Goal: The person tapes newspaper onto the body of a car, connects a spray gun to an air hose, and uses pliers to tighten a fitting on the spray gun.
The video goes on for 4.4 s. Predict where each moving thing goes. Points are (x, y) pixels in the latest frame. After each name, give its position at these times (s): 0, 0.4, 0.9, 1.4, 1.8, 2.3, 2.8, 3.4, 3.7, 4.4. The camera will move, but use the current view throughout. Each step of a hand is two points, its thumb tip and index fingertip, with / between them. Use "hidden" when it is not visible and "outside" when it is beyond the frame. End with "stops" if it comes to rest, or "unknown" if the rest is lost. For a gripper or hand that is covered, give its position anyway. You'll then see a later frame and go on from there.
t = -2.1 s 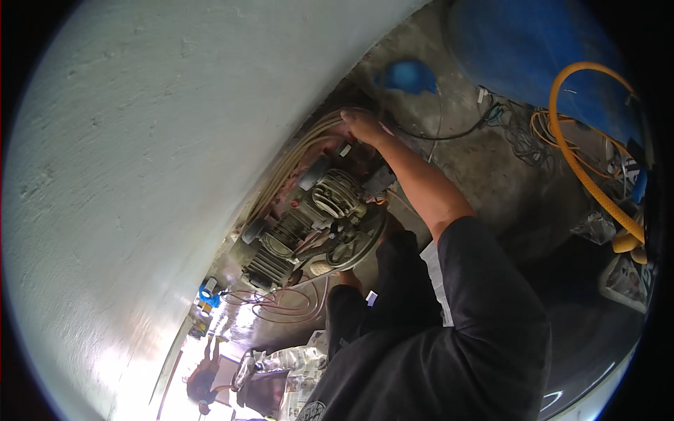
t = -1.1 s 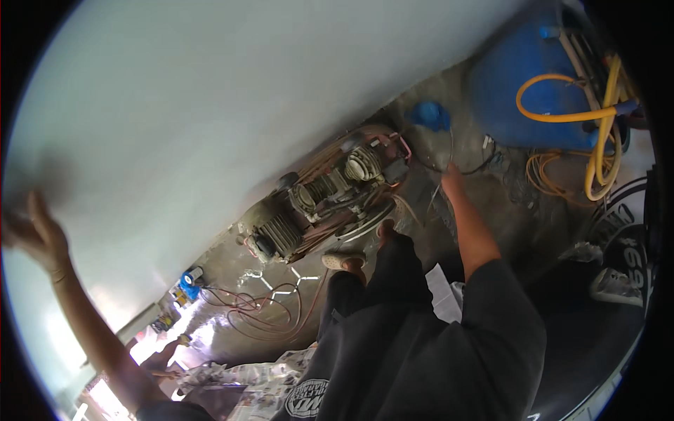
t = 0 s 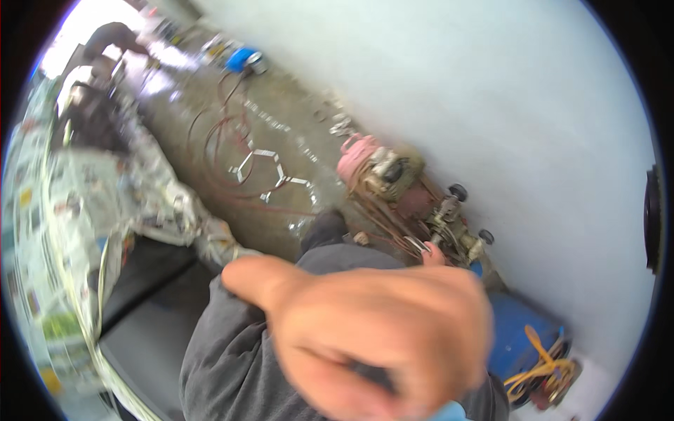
paint-stained metal spray gun with cup: (245, 72) (245, 72) (245, 72) (245, 72) (245, 72) (245, 72) (242, 75) (212, 61) (204, 56) (240, 38)
red air hose: (224, 142) (224, 142) (224, 142) (224, 142) (224, 142) (224, 142) (224, 142) (214, 118) (206, 109) (213, 103)
left hand: outside/(402, 416) (206, 398)/(379, 393) (84, 113)/(134, 44) (80, 83)/(115, 44) (179, 44)/(191, 44) (250, 67)/(255, 67) (250, 57)/(252, 56) (217, 64)/(214, 77) (213, 59)/(211, 73) (237, 53)/(240, 54)
right hand: (422, 253)/(424, 246) (411, 242)/(413, 234) (351, 166)/(355, 163) (334, 144)/(341, 144) (287, 89)/(294, 90) (243, 81)/(251, 81) (244, 85)/(247, 86) (221, 71)/(225, 71) (217, 62)/(219, 63) (239, 64)/(244, 58)

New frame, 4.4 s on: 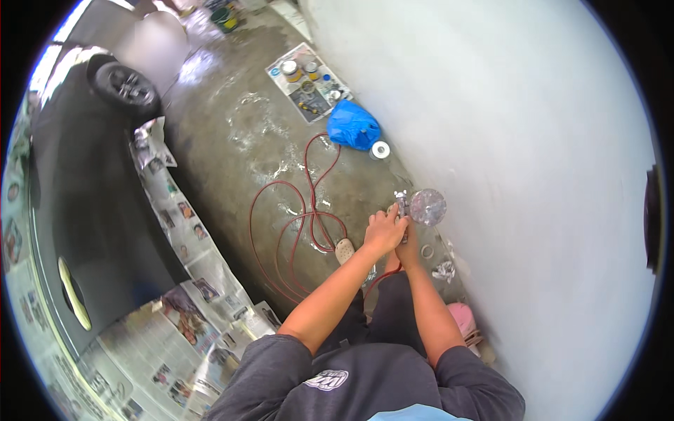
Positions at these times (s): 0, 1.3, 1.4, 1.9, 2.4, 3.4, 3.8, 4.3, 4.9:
paint-stained metal spray gun with cup: (417, 207) (417, 283) (420, 271) (452, 269) (492, 339) (506, 350) (504, 352) (501, 356) (511, 363)
red air hose: (310, 216) (344, 261) (356, 264) (398, 371) (389, 405) (378, 401) stops
left hand: (400, 227)/(397, 215) (454, 246)/(441, 246) (455, 240)/(444, 243) (459, 253)/(462, 249) (483, 331)/(475, 333) (502, 339)/(495, 338) (509, 339)/(501, 338) (497, 344)/(494, 336) (492, 370)/(482, 370)
right hand: (391, 231)/(398, 215) (419, 314)/(432, 302) (422, 311)/(435, 297) (443, 337)/(452, 326) (447, 388)/(457, 375) (472, 376)/(472, 365) (466, 379)/(468, 367) (463, 379)/(469, 369) (452, 381)/(465, 379)

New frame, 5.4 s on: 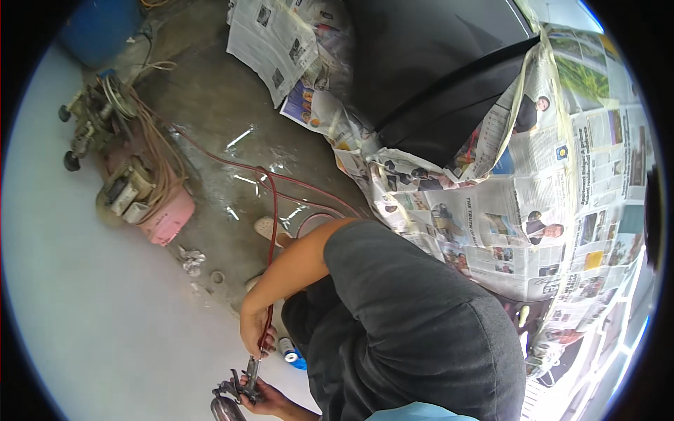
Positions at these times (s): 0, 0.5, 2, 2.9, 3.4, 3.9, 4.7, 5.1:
paint-stained metal spray gun with cup: (233, 397) (244, 383) outside (173, 357) (185, 319) (189, 302) (148, 181) (142, 161)
red air hose: (273, 200) (269, 183) (230, 230) (225, 165) (229, 155) (198, 151) (175, 103) (190, 116)
left hand: (239, 396)/(237, 383) (246, 395)/(242, 383) outside (171, 345)/(174, 337) (180, 306)/(188, 301) (176, 272)/(188, 278) (162, 145)/(164, 161) (164, 145)/(155, 157)
right hand: (258, 361)/(271, 359) (269, 358)/(271, 346) (287, 389)/(279, 379) (264, 218)/(251, 205) (249, 131)/(248, 125) (235, 75)/(238, 71) (190, 26)/(196, 24) (168, 41)/(174, 43)

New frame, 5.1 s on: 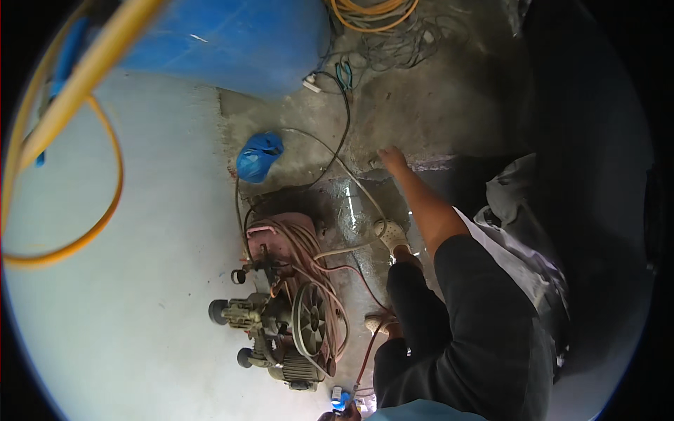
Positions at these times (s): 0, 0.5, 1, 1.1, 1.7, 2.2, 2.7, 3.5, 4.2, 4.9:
paint-stained metal spray gun with cup: (337, 415) (346, 405) (338, 408) (336, 409) (328, 412) outside (346, 418) outside outside outside
red air hose: (377, 321) (384, 300) (370, 282) (375, 286) (388, 311) (368, 324) outside outside outside outside
teal-handled pliers: (344, 77) (344, 77) (350, 79) (351, 79) (374, 117) (369, 375) outside outside outside outside
left hand: (353, 394)/(344, 402) (366, 383)/(359, 391) (363, 377)/(358, 383) (358, 374)/(353, 380) (342, 397)/(342, 399) (337, 414)/(339, 406) (350, 412)/(351, 410) outside outside outside
right hand: (378, 149)/(385, 152) (355, 109)/(355, 97) (350, 102)/(348, 97) (352, 97)/(352, 94) (386, 129)/(389, 125) (380, 319)/(383, 307) outside outside outside outside

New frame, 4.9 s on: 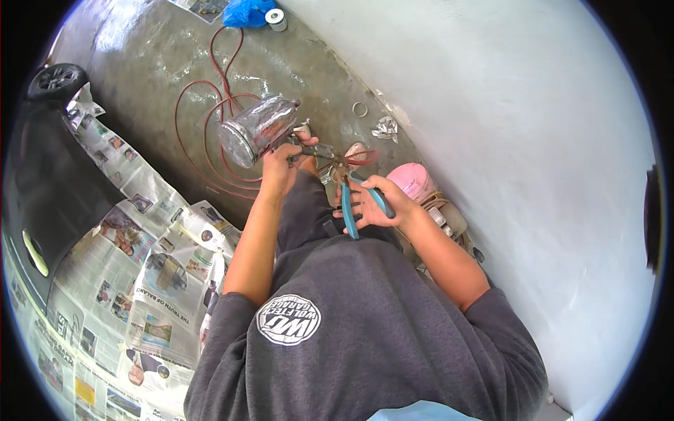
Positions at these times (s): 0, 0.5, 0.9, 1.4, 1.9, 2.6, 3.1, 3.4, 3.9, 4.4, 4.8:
paint-stained metal spray gun with cup: (272, 128) (278, 134) (269, 134) (255, 120) (279, 71) (354, 85) (330, 84) (342, 97) (350, 131) (307, 139) (248, 126)
red air hose: (216, 103) (223, 104) (226, 100) (228, 87) (240, 107) (251, 138) (252, 147) (266, 144) (251, 124) (276, 188) (307, 113)
teal-handled pliers: (357, 196) (361, 203) (360, 201) (360, 203) (380, 202) (385, 233) (388, 235) (396, 239) (403, 251) (414, 258) (420, 239)
left hand: (297, 147)/(301, 137) (305, 145)/(309, 143) (301, 142)/(305, 140) (307, 145)/(298, 131) (315, 108)/(306, 97) (355, 144)/(353, 109) (346, 144)/(348, 111) (347, 154)/(351, 151) (358, 180)/(364, 168) (334, 174)/(344, 145) (291, 159)/(286, 115)
right hand: (363, 181)/(341, 187) (375, 206)/(350, 197) (371, 211)/(345, 195) (357, 217)/(344, 191) (394, 213)/(354, 183) (409, 230)/(360, 217) (417, 246)/(386, 239) (427, 239)/(392, 242) (425, 253)/(368, 241) (421, 267)/(370, 246) (412, 257)/(372, 236)

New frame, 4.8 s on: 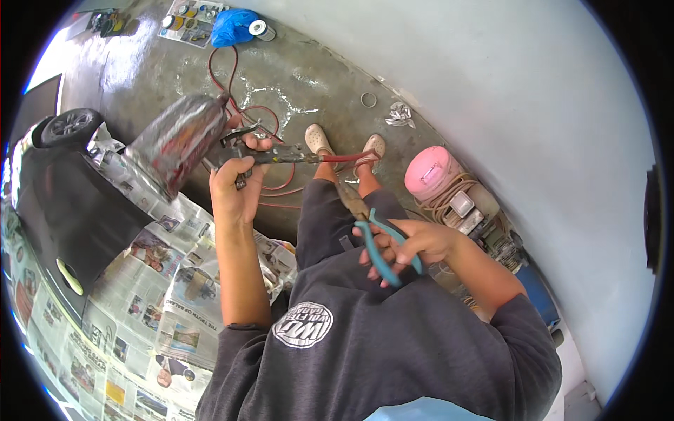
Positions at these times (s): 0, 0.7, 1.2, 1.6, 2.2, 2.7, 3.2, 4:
paint-stained metal spray gun with cup: (202, 142) (222, 143) (215, 136) (218, 132) (227, 126) (238, 124) (262, 128) (253, 147)
red air hose: (258, 116) (259, 97) (251, 90) (252, 90) (263, 84) (243, 89) (237, 98) (215, 97)
teal-handled pliers: (377, 234) (335, 160) (318, 141) (320, 140) (316, 146) (362, 106) (362, 68) (289, 54)
left hand: (249, 164)/(241, 122) (260, 149)/(255, 122) (250, 142)/(245, 117) (251, 141)/(251, 114) (255, 137)/(257, 116) (259, 138)/(258, 127) (274, 137)/(280, 126) (238, 140)/(265, 116)
right hand: (402, 254)/(360, 232) (338, 188)/(341, 169) (335, 176)/(336, 162) (337, 171)/(337, 157) (336, 177)/(334, 163) (373, 138)/(376, 131) (359, 85)/(366, 76) (295, 172)/(304, 169)

